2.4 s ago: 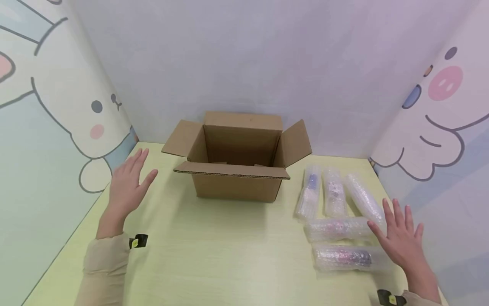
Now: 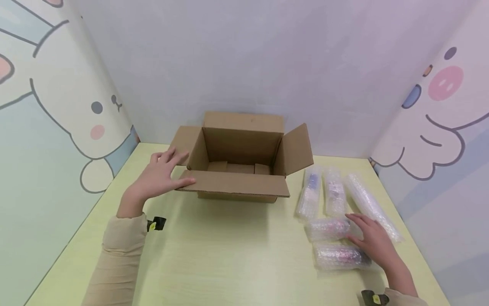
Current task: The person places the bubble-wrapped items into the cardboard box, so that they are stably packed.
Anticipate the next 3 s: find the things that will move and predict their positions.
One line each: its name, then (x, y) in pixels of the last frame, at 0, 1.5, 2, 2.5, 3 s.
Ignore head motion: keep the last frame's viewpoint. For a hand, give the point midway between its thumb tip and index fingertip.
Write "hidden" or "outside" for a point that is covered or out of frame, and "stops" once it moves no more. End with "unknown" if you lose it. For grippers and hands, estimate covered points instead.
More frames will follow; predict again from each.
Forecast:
bubble-wrapped pale pink item: (339, 229) (337, 229) (342, 221) (336, 212) (321, 199)
right hand: (350, 229) (348, 232) (355, 228) (351, 219) (333, 201)

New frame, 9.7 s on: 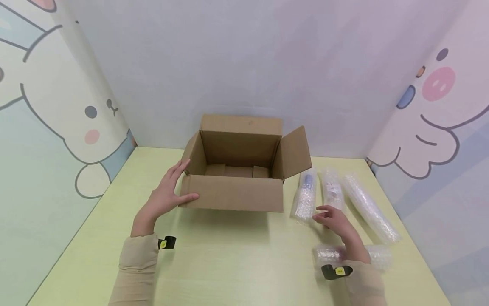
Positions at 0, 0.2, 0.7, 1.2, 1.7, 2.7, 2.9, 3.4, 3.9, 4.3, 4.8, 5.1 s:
bubble-wrapped blue and white item: (305, 196) (305, 196) (307, 197) (320, 206) (331, 215) (327, 211) (326, 210) (329, 208) (343, 203) (368, 193) (386, 170) (374, 149)
right hand: (317, 217) (316, 218) (319, 220) (346, 230) (364, 234) (348, 232) (347, 233) (354, 225) (367, 221) (395, 215) (418, 194) (408, 173)

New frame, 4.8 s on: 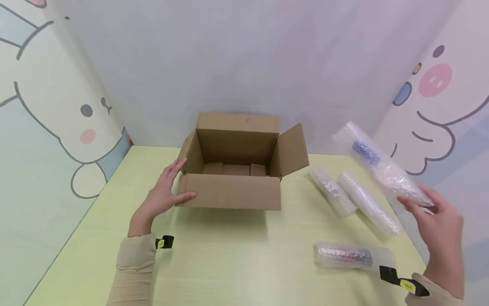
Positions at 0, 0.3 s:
bubble-wrapped blue and white item: (382, 167) (370, 146)
right hand: (414, 190) (403, 169)

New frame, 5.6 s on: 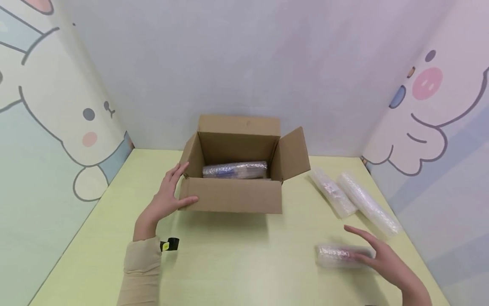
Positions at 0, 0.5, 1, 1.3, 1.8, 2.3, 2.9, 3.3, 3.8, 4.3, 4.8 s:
bubble-wrapped pink and dark item: (352, 257) (354, 256) (351, 250) (352, 243) (348, 231) (323, 192) (264, 149) (239, 146) (239, 160) (238, 168) (241, 179)
right hand: (351, 244) (354, 259) (354, 256) (353, 250) (346, 235) (321, 194) (261, 148) (233, 144) (232, 158) (233, 167) (233, 165)

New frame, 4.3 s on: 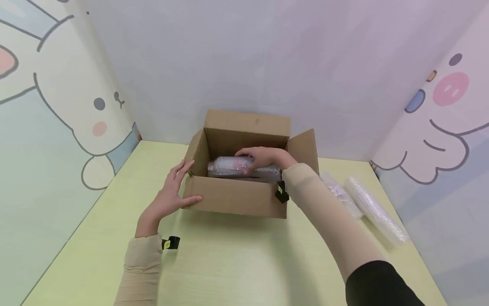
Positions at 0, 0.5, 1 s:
bubble-wrapped pink and dark item: (244, 167) (246, 178) (246, 178)
right hand: (239, 165) (239, 163) (240, 153)

